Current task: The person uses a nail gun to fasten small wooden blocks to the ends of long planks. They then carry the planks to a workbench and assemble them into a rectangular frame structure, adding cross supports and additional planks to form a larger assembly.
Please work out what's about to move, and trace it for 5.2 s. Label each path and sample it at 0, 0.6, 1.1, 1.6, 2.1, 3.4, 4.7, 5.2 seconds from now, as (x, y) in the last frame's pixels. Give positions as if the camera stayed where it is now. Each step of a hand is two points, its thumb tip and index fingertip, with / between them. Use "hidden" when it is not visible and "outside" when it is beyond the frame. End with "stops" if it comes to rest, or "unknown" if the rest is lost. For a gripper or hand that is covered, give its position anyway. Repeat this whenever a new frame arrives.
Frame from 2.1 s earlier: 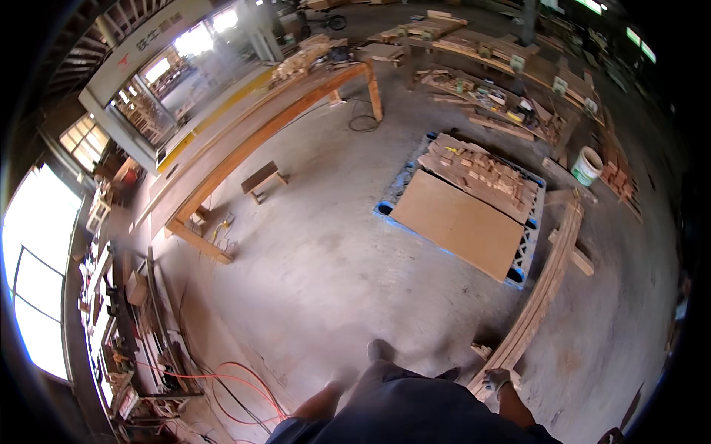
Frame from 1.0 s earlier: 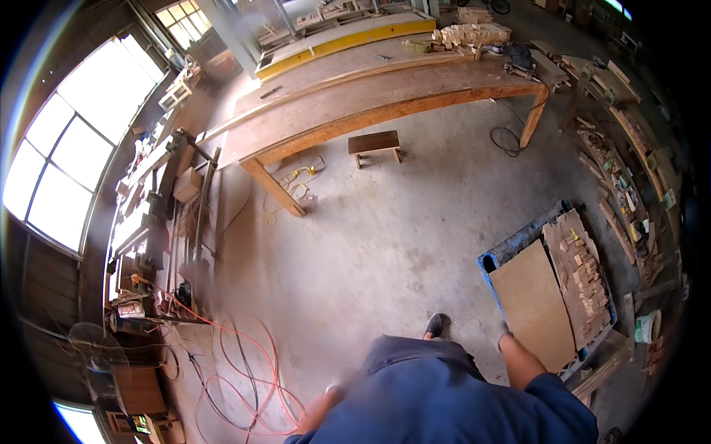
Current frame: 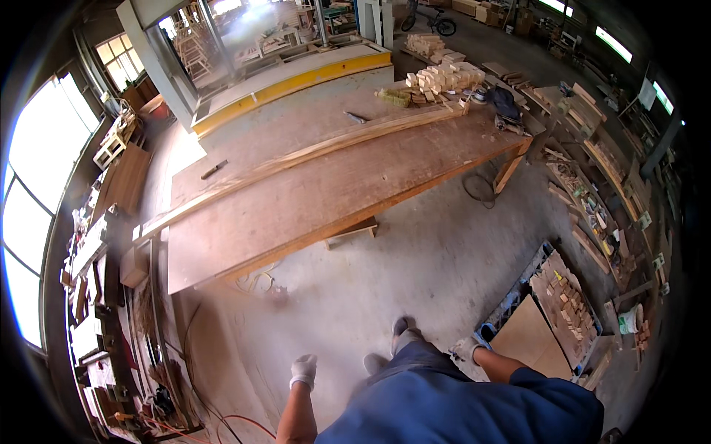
long wooden plank with end blocks: (291, 159) (291, 159) (291, 159) (291, 156) (303, 153) (287, 219) (414, 199) (438, 176)
left hand: (313, 359)/(315, 360) (291, 321)/(290, 323) (265, 209)/(259, 207) (271, 184)/(265, 164) (271, 189)/(273, 172) (245, 255)/(244, 237) (357, 222)/(361, 197) (406, 187)/(406, 167)
right hand: (450, 349)/(450, 353) (415, 273)/(414, 274) (419, 296)/(418, 302) (388, 316)/(387, 320) (375, 334)/(375, 336) (326, 216)/(324, 209) (450, 215)/(449, 207) (474, 206)/(475, 196)

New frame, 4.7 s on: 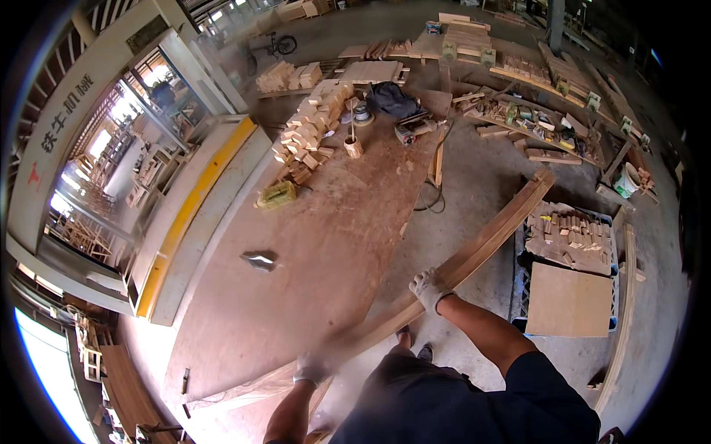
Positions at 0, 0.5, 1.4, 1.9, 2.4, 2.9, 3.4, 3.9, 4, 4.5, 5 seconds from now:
long wooden plank with end blocks: (378, 325) (387, 285) (392, 298) (391, 300) (348, 322) (342, 332) (313, 350) (274, 376) (274, 374) (271, 377) (269, 377)
wooden-handled chisel: (185, 381) (185, 381) (185, 381) (185, 381) (185, 381) (185, 381) (185, 381) (185, 381) (185, 381) (185, 381) (177, 351)
left hand: (341, 374)/(324, 343) (362, 323)/(345, 290) (386, 309)/(374, 287) (379, 303)/(372, 288) (328, 338)/(316, 323) (328, 352)/(303, 333) (317, 357)/(291, 339) (254, 369)/(255, 374) stops
right hand: (423, 296)/(416, 286) (441, 266)/(435, 251) (479, 255)/(464, 234) (475, 254)/(462, 233) (421, 288)/(405, 264) (408, 297)/(390, 277) (354, 337)/(333, 313) (252, 364)/(242, 349) (238, 364)/(228, 350) (195, 359)/(187, 348) (196, 356)/(193, 349)

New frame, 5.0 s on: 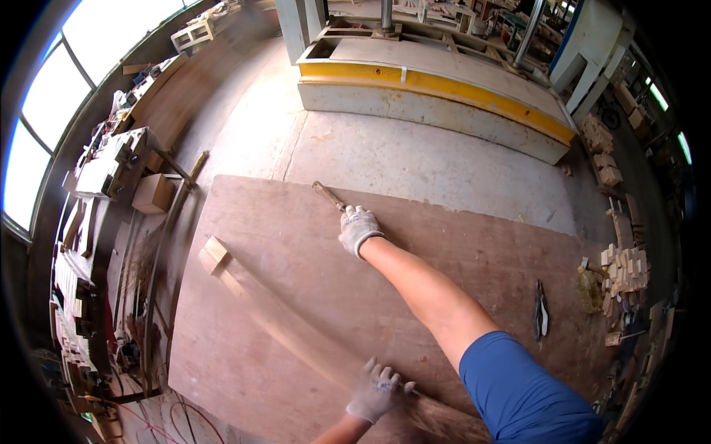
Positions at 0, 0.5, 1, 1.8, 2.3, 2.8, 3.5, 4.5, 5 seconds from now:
long wooden plank with end blocks: (417, 408) (418, 407) (442, 411) (485, 425) outside outside outside outside hidden
wooden-handled chisel: (334, 200) (437, 326) (549, 373) (601, 351) (601, 351) hidden hidden hidden hidden
left hand: (411, 383)/(395, 383) (405, 377)/(393, 374) (392, 368)/(383, 366) (419, 427)/(445, 391) (363, 440)/(388, 422) outside outside unknown
right hand: (342, 233)/(348, 218) (435, 341)/(433, 343) (546, 381)/(545, 381) (511, 437)/(517, 427) outside outside outside outside outside

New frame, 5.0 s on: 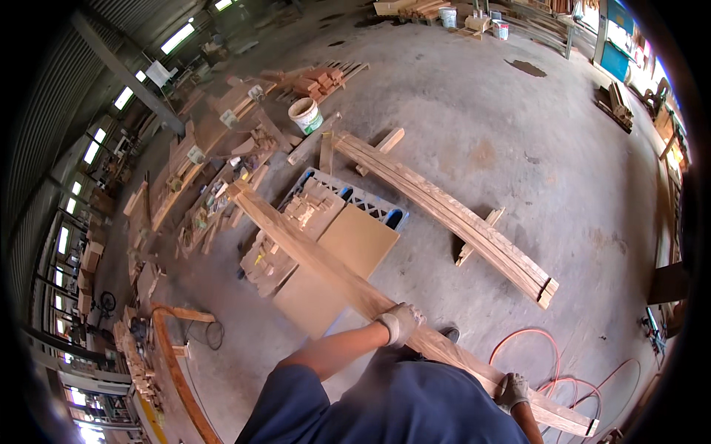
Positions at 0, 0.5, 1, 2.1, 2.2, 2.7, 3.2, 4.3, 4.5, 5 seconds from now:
long wooden plank with end blocks: (417, 336) (428, 276) (428, 252) (473, 218) (471, 213) (458, 185) (449, 170) (450, 191) (446, 195) (471, 206)
left hand: (402, 335)/(416, 321) (420, 281)/(433, 267) (420, 261)/(432, 247) (459, 222)/(469, 218) (458, 220)/(468, 216) (458, 206)/(464, 206) (441, 185)/(445, 183) (447, 224)/(440, 218) (447, 224)/(440, 217) (447, 231)/(440, 227)
right hand: (489, 404)/(504, 383) (513, 357)/(524, 338) (519, 332)/(534, 304) (543, 303)/(548, 290) (540, 302)/(548, 290) (548, 284)/(559, 275) (525, 239)/(530, 228) (487, 228)/(490, 218) (486, 232)/(489, 221) (476, 232)/(478, 231)

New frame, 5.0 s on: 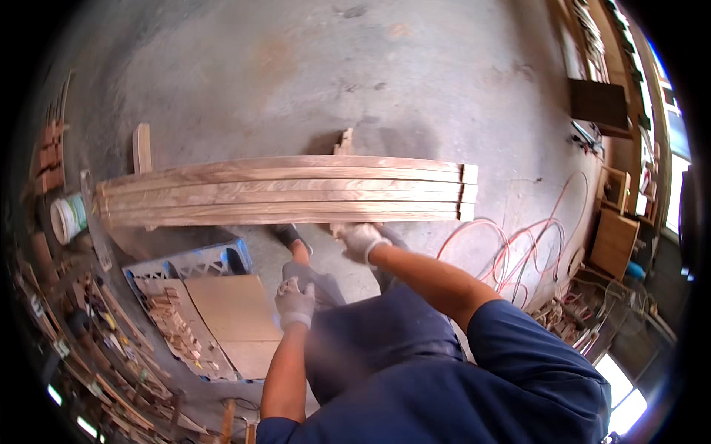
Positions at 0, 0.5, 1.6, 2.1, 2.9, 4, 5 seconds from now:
left hand: (311, 287)/(295, 281) (336, 311)/(329, 306) (373, 336)/(370, 328) (402, 313)/(399, 308) (451, 279)/(445, 278) (507, 185)/(495, 189) (464, 121)/(456, 125)
right hand: (346, 250)/(345, 236) (454, 282)/(459, 266) (475, 347)/(475, 342) (510, 316)/(507, 313) (557, 232)/(553, 233) (567, 115)/(568, 117) outside

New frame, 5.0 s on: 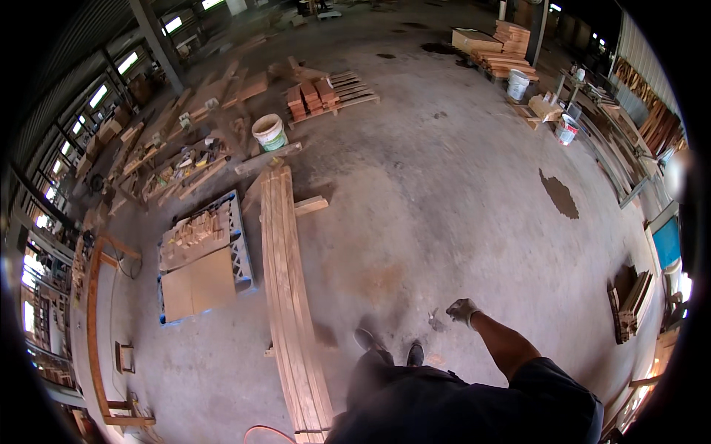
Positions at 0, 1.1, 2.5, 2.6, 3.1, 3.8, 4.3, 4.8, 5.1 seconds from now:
left hand: (350, 408)/(349, 406) (332, 354)/(334, 359) (327, 319)/(331, 325) (328, 318)/(332, 324) (332, 313)/(337, 319) (335, 366)/(340, 369) (363, 360)/(368, 363) (383, 353)/(388, 355) (385, 360)/(390, 362)
right hand: (446, 313)/(448, 316) (400, 268)/(408, 271) (395, 239)/(403, 241) (393, 238)/(401, 241) (395, 247)/(402, 247) (403, 280)/(410, 279) (402, 267)/(407, 270) (433, 261)/(441, 261) (421, 271)/(427, 271)

